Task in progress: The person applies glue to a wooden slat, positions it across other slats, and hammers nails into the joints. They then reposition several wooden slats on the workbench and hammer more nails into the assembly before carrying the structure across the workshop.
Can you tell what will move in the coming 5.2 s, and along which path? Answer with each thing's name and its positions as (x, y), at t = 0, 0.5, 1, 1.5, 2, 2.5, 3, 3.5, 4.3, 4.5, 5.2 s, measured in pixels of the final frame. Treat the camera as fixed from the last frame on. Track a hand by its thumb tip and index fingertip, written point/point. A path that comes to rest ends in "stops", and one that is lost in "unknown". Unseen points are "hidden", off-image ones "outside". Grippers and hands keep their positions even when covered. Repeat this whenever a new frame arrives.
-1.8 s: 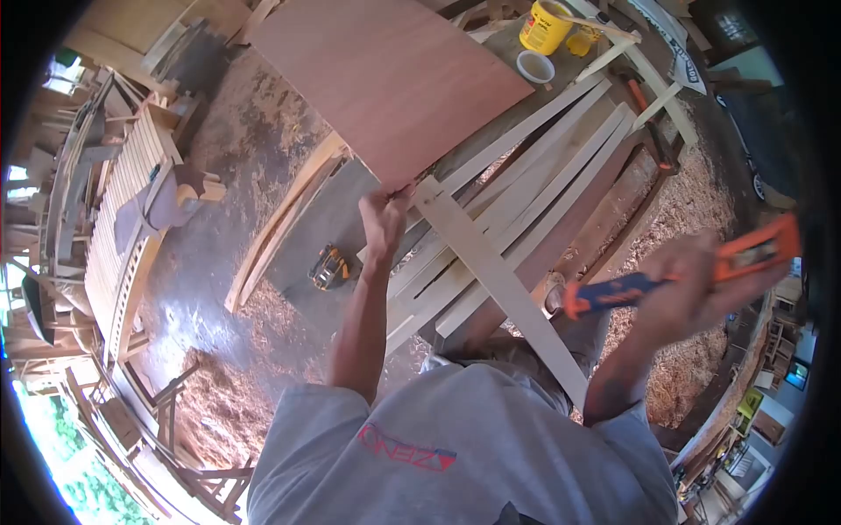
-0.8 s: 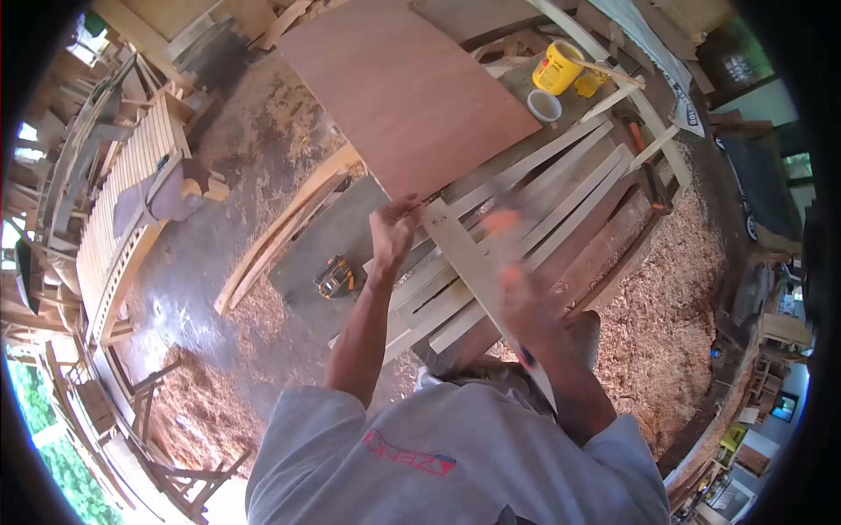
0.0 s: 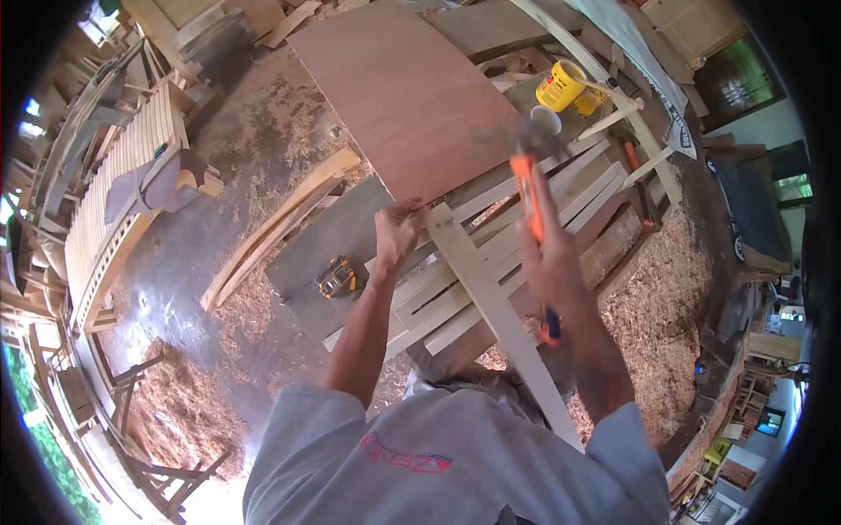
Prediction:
orange and blue claw hammer: (535, 217) (468, 151) stops
wide pale slat with nailed end: (497, 308) (495, 313) (507, 326) (492, 323) (499, 321) (497, 317) (499, 344) (510, 349) stops
long curved pale slat with dark knot: (605, 79) (605, 79) (605, 79) (605, 79) (605, 79) (605, 79) (605, 79) (605, 79) (653, 98) (660, 103) (767, 204)
left hand: (422, 206)/(424, 202) (416, 204)/(422, 207) (420, 210)/(419, 206) (460, 361)/(455, 338) (450, 372)/(437, 345) (448, 359)/(443, 342) (462, 332)/(453, 317) (466, 330)/(451, 321) (460, 345)/(452, 322) (458, 351)/(450, 329) (464, 333)/(448, 322)
right hand: (525, 217)/(539, 161) (473, 150)/(477, 120) (558, 397)/(562, 399) (553, 399)/(554, 408) (553, 394)/(551, 399) (545, 384)/(540, 390) (542, 393)/(540, 393) (580, 367)/(577, 366) (660, 192)/(669, 179) (672, 189)/(677, 181) (795, 250)/(804, 244)

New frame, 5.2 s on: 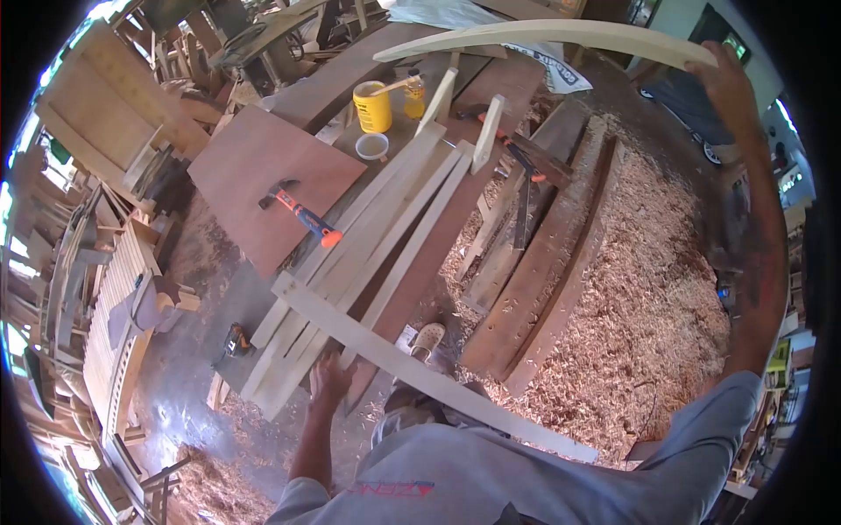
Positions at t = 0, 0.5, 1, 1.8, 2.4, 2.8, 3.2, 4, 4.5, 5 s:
wide pale slat with nailed end: (420, 377) (420, 377) (420, 377) (420, 377) (420, 377) (430, 356) (452, 385) (458, 379) (446, 386) (426, 373)
long curved pale slat with dark knot: (552, 30) (658, 95) (673, 204) (498, 216) (444, 280) (438, 379) (364, 408) (345, 496) outside (324, 513)
left hand: (355, 363)/(338, 357) (448, 309)/(435, 290) (381, 264)/(364, 228) (382, 265)/(363, 230) (389, 266)/(373, 229) (381, 268)/(376, 227) (356, 275)/(353, 265) (357, 268)/(357, 255) (346, 289)/(349, 270) (391, 335)/(405, 300)

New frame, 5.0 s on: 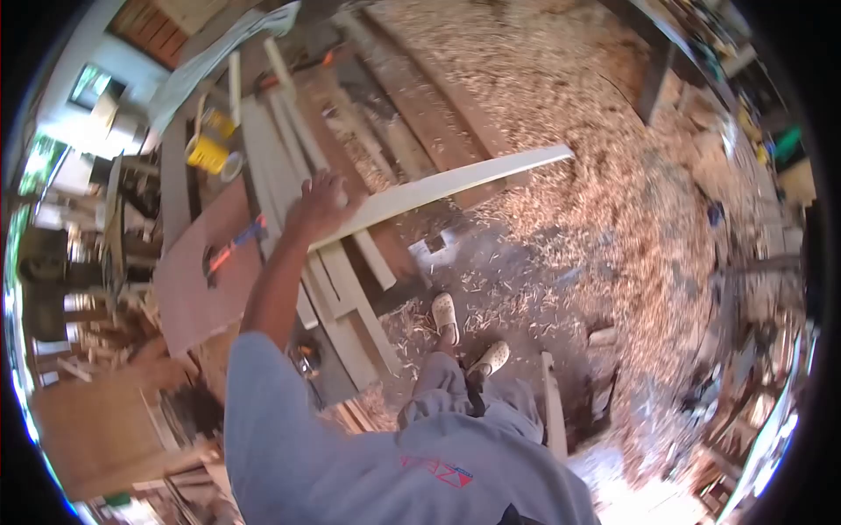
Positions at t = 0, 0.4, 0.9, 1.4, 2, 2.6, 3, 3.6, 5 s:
wide pale slat with nailed end: (420, 193) (430, 194) (423, 193) (418, 160) (422, 163) (423, 161) (417, 141) (425, 145) (404, 162)
long curved pale slat with dark knot: (555, 413) (549, 373) (494, 287) (424, 247) (414, 242) (389, 236) (375, 223) (380, 253) (370, 244)
left hand: (361, 197)/(340, 173) (384, 227)/(379, 205) (368, 229)/(367, 205) (341, 215)/(344, 190) (348, 216)/(351, 193) (338, 213)/(343, 189) (335, 197)/(336, 178) (350, 203)/(353, 181) (345, 202)/(345, 182)
right hand: (572, 501)/(594, 482) (538, 485)/(560, 467) (514, 443)/(534, 418) (503, 428)/(528, 399) (488, 412)/(507, 377) (473, 394)/(485, 356) (443, 361)/(459, 325) (429, 358)/(444, 321) (379, 269)/(372, 225)

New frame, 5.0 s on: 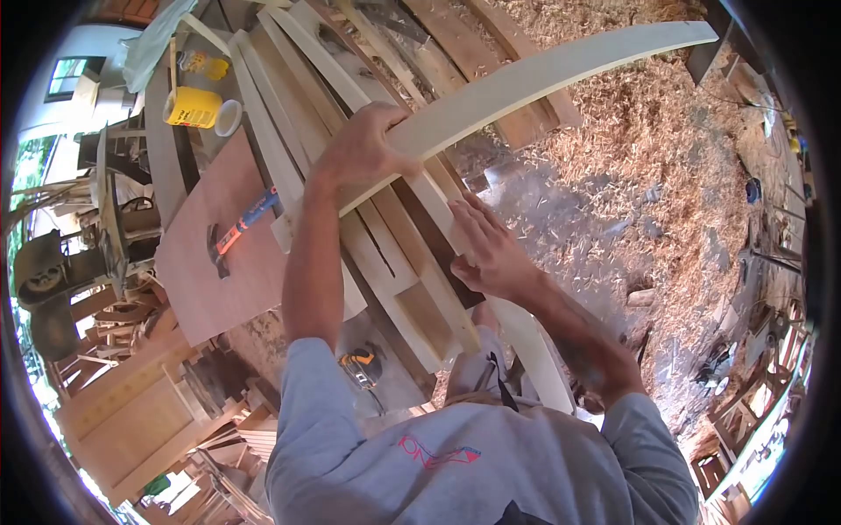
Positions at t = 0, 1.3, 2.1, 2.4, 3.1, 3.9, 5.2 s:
wide pale slat with nailed end: (480, 104) (498, 94) (498, 95) (495, 100) (431, 144) (422, 155) (413, 155)
long curved pale slat with dark knot: (453, 230) (474, 242) (458, 232) (458, 232) (442, 200) (454, 217) (446, 210)
narrow pale slat with short post: (352, 96) (370, 108) (362, 111) (350, 94) (350, 94) (350, 94) (365, 86)
left hand: (412, 167)/(406, 133) (349, 205)/(281, 207) (351, 213)/(275, 230) (349, 218)/(273, 239) (463, 210)/(434, 224) (456, 215)/(437, 223) (483, 199)/(462, 207)
right hand: (459, 257)/(455, 200) (444, 226)/(451, 182) (465, 255)/(454, 201) (586, 109)/(553, 53) (587, 86)/(563, 55) (577, 115)/(542, 78) (567, 120)/(537, 79)

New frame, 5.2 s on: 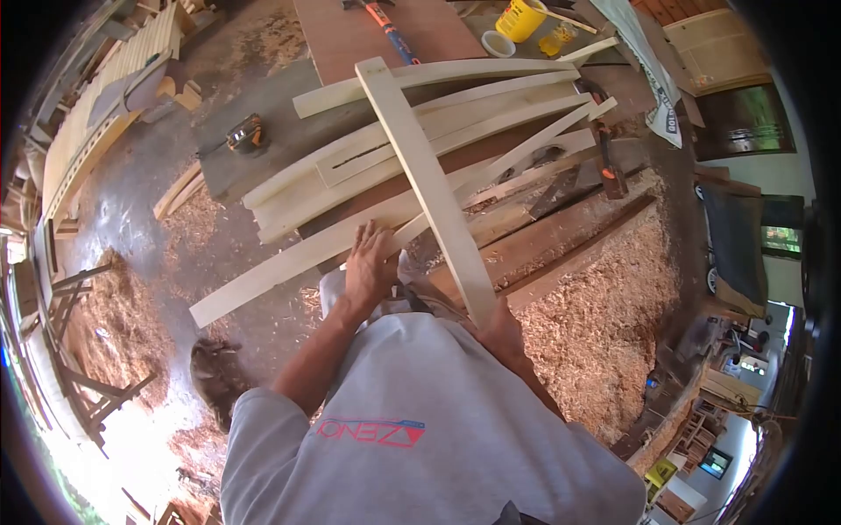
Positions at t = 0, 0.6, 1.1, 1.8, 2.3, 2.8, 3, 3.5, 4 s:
long curved pale slat with dark knot: (388, 217) (416, 201) (411, 203) (384, 210) (377, 211) stops
narrow pale slat with short post: (499, 167) (521, 151) (513, 155) (502, 162) (506, 163) (500, 169) (507, 166) (510, 166) (514, 164)
left hand: (396, 247)/(390, 230) (392, 249)/(391, 228) (395, 243)/(389, 227) (399, 235)/(405, 216) (403, 240)/(409, 221) (405, 243)/(409, 225) (406, 243)/(411, 226) (407, 245)/(411, 229) (448, 243)/(425, 231)
right hand: (460, 320)/(492, 301) (453, 316)/(488, 293) (449, 316)/(483, 298) (459, 312)/(493, 290) (478, 304)/(501, 279) (464, 304)/(497, 283) stops

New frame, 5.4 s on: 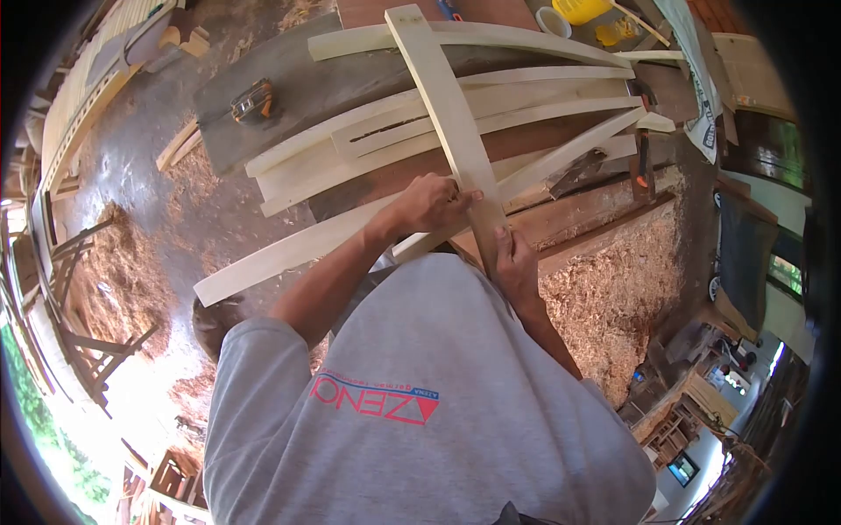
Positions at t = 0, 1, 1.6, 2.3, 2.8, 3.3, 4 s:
wide pale slat with nailed end: (472, 171) (463, 157) (473, 175) (471, 169) (467, 168) (456, 138) (457, 136)
narrow pale slat with short post: (545, 165) (561, 157) (554, 159) (556, 155) (558, 155) (575, 143) (575, 141)
right hand: (499, 225)/(500, 240) (493, 212)/(496, 227) (495, 205)/(494, 221) (494, 202)/(494, 218) (492, 203)/(491, 218) (491, 153)/(498, 156) (378, 69)/(379, 61)

